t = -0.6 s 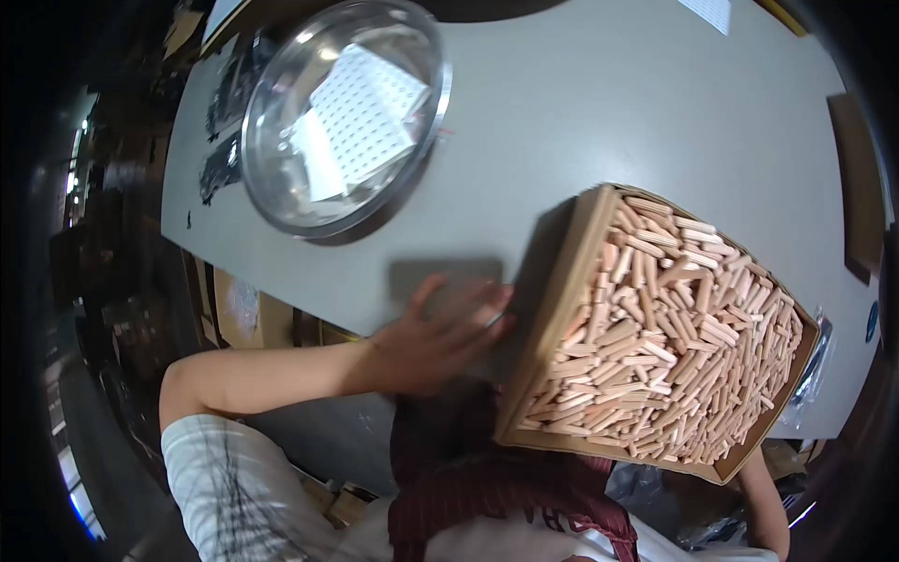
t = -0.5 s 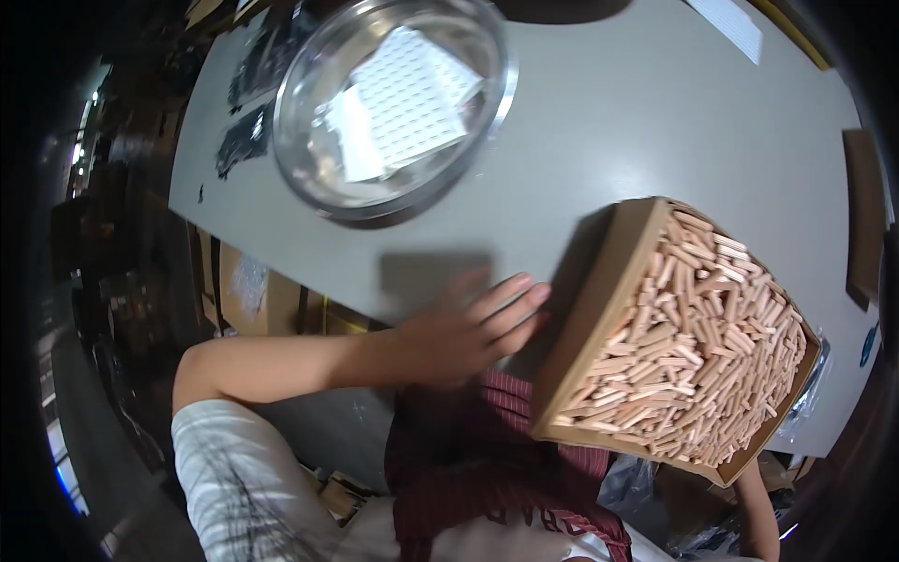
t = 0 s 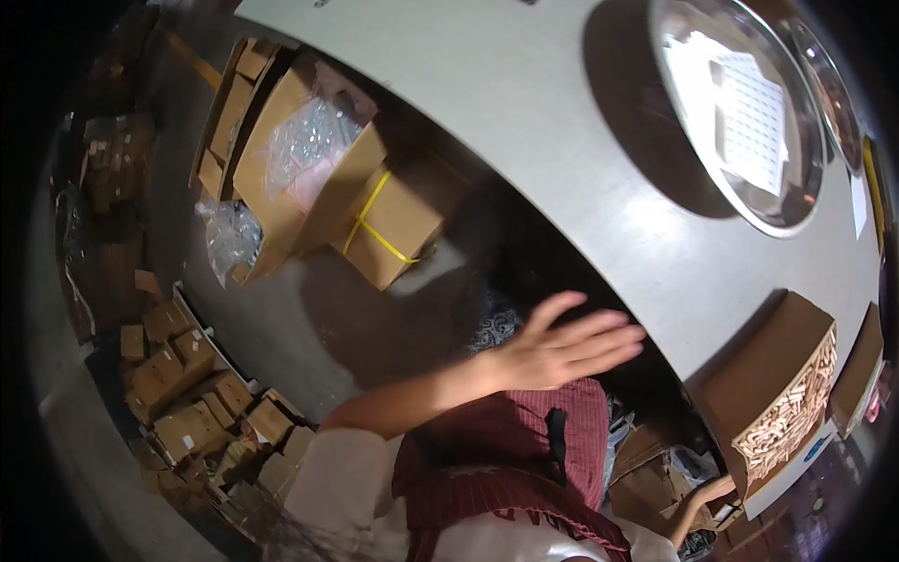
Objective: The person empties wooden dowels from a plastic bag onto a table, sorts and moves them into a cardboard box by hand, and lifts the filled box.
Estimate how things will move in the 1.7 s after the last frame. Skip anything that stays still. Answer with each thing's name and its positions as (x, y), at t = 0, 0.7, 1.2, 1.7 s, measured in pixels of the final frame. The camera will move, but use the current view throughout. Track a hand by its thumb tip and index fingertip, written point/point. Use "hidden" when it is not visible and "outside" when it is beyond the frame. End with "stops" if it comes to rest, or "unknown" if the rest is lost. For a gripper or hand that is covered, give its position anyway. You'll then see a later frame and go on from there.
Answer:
left hand: (593, 352)/(635, 348) (433, 419)/(433, 416) (418, 436)/(421, 430) (438, 377)/(433, 368)
right hand: (739, 469)/(747, 465) (554, 245)/(551, 228) (538, 233)/(537, 228) (530, 286)/(534, 283)

